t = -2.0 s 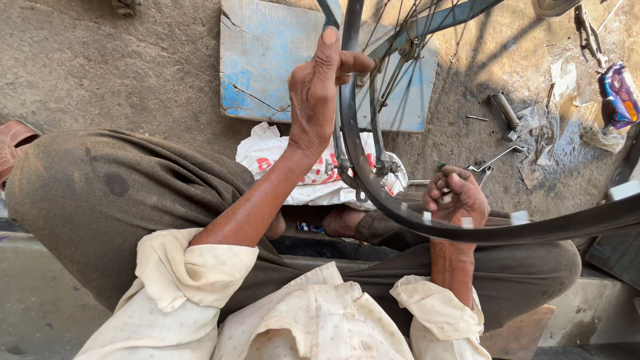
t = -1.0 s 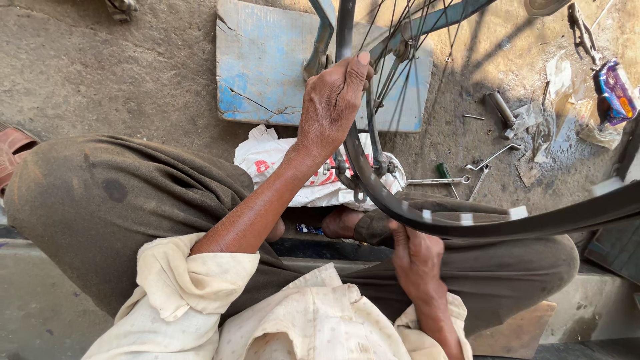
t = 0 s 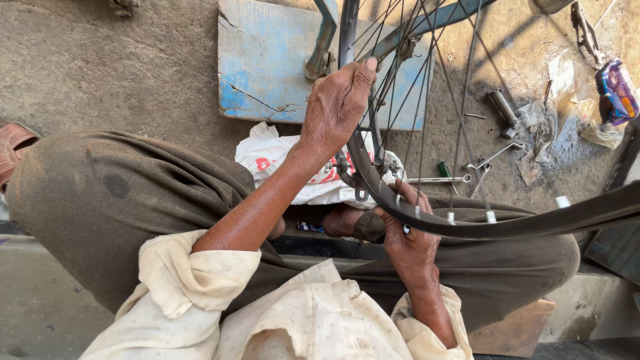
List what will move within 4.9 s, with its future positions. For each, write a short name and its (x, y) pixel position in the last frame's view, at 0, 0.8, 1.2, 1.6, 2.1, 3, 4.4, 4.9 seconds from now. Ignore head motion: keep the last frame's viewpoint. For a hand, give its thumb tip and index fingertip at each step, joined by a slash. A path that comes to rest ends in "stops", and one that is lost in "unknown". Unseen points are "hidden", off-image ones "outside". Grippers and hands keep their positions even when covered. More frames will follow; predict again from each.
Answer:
bicycle wheel with black rim: (468, 70) (473, 48) (472, 48) stops
round metal spoke key: (406, 230) (395, 144) (385, 151) (384, 152) (383, 153) (392, 133) (387, 138) (384, 134)
left hand: (372, 62)/(364, 91) (399, 97)/(389, 79) (399, 102)/(381, 109) (400, 138)/(394, 143) (398, 145)/(383, 145) (396, 124)/(387, 127) (391, 128)/(375, 138) (395, 123)/(384, 127)
right hand: (382, 207)/(398, 182) (409, 147)/(407, 133) (397, 155)/(397, 138) (395, 155)/(397, 141) (396, 155)/(399, 137) (395, 142)/(404, 117) (408, 140)/(402, 131) (386, 145)/(393, 121)

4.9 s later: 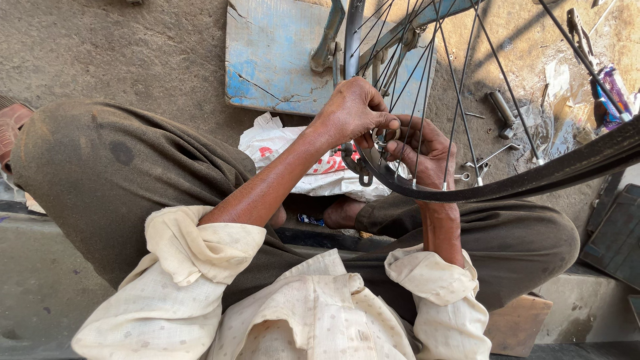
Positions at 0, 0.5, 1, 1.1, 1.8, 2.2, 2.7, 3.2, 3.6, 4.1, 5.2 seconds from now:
round metal spoke key: (385, 134) (379, 144) (375, 151) (375, 152) (376, 155) (384, 147) (395, 136) (382, 143) (375, 136) (379, 138) hidden
left hand: (396, 123)/(385, 127) (386, 136)/(383, 134) (391, 148)/(382, 138) (395, 144)/(380, 136) (395, 152)/(388, 142) (400, 138)/(377, 138) (408, 104)/(383, 74) (420, 117)/(394, 88) (399, 99)/(397, 97) (385, 144)/(382, 134) (386, 148)/(386, 144)
right hand: (387, 144)/(395, 121) (386, 147)/(389, 135) (389, 152)/(392, 137) (395, 151)/(389, 141) (398, 161)/(391, 135) (395, 153)/(391, 134) (401, 141)/(406, 124) (385, 144)/(390, 131) (386, 144)/(389, 136) (386, 150)/(389, 138) (398, 156)/(381, 131)

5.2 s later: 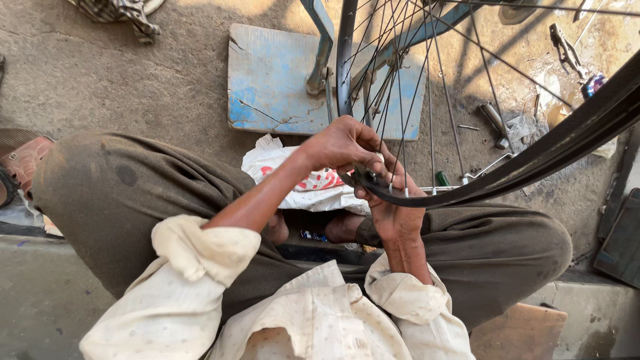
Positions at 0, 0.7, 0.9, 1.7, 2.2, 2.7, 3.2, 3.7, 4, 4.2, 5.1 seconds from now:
bicycle wheel with black rim: (450, 60) (450, 60) (450, 60) (444, 69) (410, 72) stops
round metal spoke key: hidden (360, 159) (359, 163) (369, 174) (364, 142) (359, 106) (400, 149) hidden hidden hidden hidden
left hand: (383, 165)/(384, 161) (365, 165)/(375, 154) (356, 177)/(370, 162) (363, 173)/(359, 155) (353, 146)/(341, 138) (317, 148)/(313, 164) (331, 155)/(334, 163) (308, 144)/(319, 146) (332, 137)/(334, 143) (329, 133)/(333, 140) (289, 144)/(305, 133)
right hand: (396, 172)/(378, 149) (368, 156)/(363, 149) (371, 175)/(366, 153) (388, 174)/(383, 158) (360, 159)/(359, 137) (368, 106)/(366, 94) (417, 142)/(408, 134) (344, 162)/(339, 172) (335, 157)/(333, 163) (334, 157)/(332, 163) (445, 286)/(451, 287)

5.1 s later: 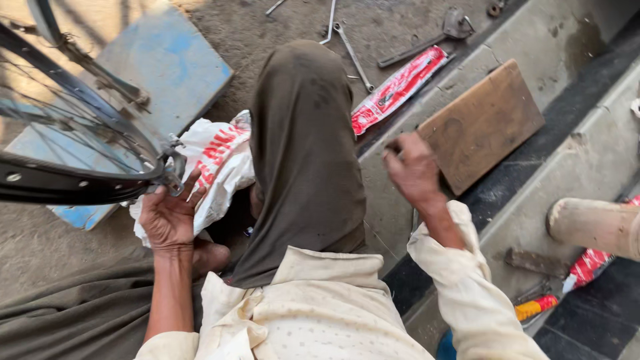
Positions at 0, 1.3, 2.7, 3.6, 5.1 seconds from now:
small open-ended spanner: hidden (415, 207) hidden (265, 175) (252, 161)
left hand: (162, 189)/(168, 166) (157, 211)/(166, 196) (192, 193)/(199, 172) (221, 170)/(221, 145) (214, 167)/(215, 151)
right hand: (387, 152)/(393, 148) (312, 120)/(308, 114) (330, 67)/(328, 64) (247, 172)/(245, 173) (245, 162)/(246, 159)

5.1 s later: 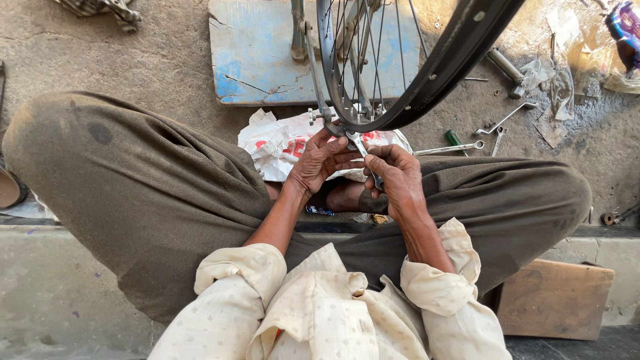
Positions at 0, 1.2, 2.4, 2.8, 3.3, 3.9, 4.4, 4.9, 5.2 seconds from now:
left hand: (341, 139)/(348, 127) (340, 139)/(344, 121) (347, 147)/(348, 127) (352, 150)/(350, 127) (349, 148)/(350, 129) (348, 147)/(351, 129) (344, 144)/(347, 123) stops
right hand: (369, 157)/(369, 155) (368, 153)/(368, 151) (369, 152)/(369, 151) (369, 153)/(367, 153) (369, 153)/(367, 153) (356, 156)/(357, 154) (366, 156)/(366, 153) (361, 157)/(363, 154) (356, 157)/(358, 155)

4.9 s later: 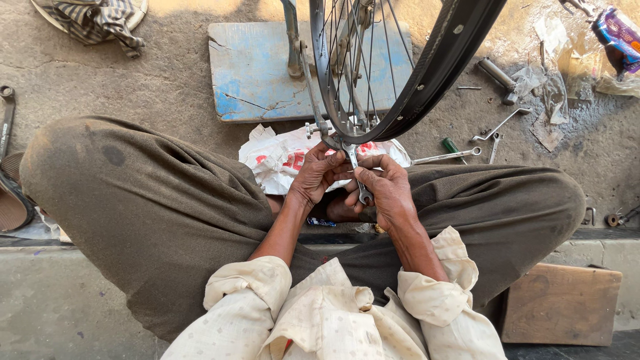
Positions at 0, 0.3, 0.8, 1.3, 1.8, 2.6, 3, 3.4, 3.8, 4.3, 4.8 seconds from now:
small open-ended spanner: (358, 175) (352, 174) (349, 179) (378, 154) (383, 147) (352, 177) (383, 193) (375, 156) (372, 152) (372, 157) (367, 160)
left hand: (341, 154)/(343, 142) (340, 153)/(343, 144) (340, 153)/(346, 144) (340, 152)/(346, 144) (341, 153)/(347, 146) (344, 154)/(346, 143) (339, 143)/(348, 143) (335, 134)/(344, 135) stops
right hand: (358, 169)/(360, 165) (353, 168)/(355, 166) (351, 181)/(352, 174) (384, 154)/(378, 148) (380, 140)/(384, 134) (355, 168)/(356, 165) (376, 176)/(376, 158) (379, 153)/(372, 145) (375, 151)/(369, 144) (377, 156)/(371, 148) (374, 159)/(378, 147)

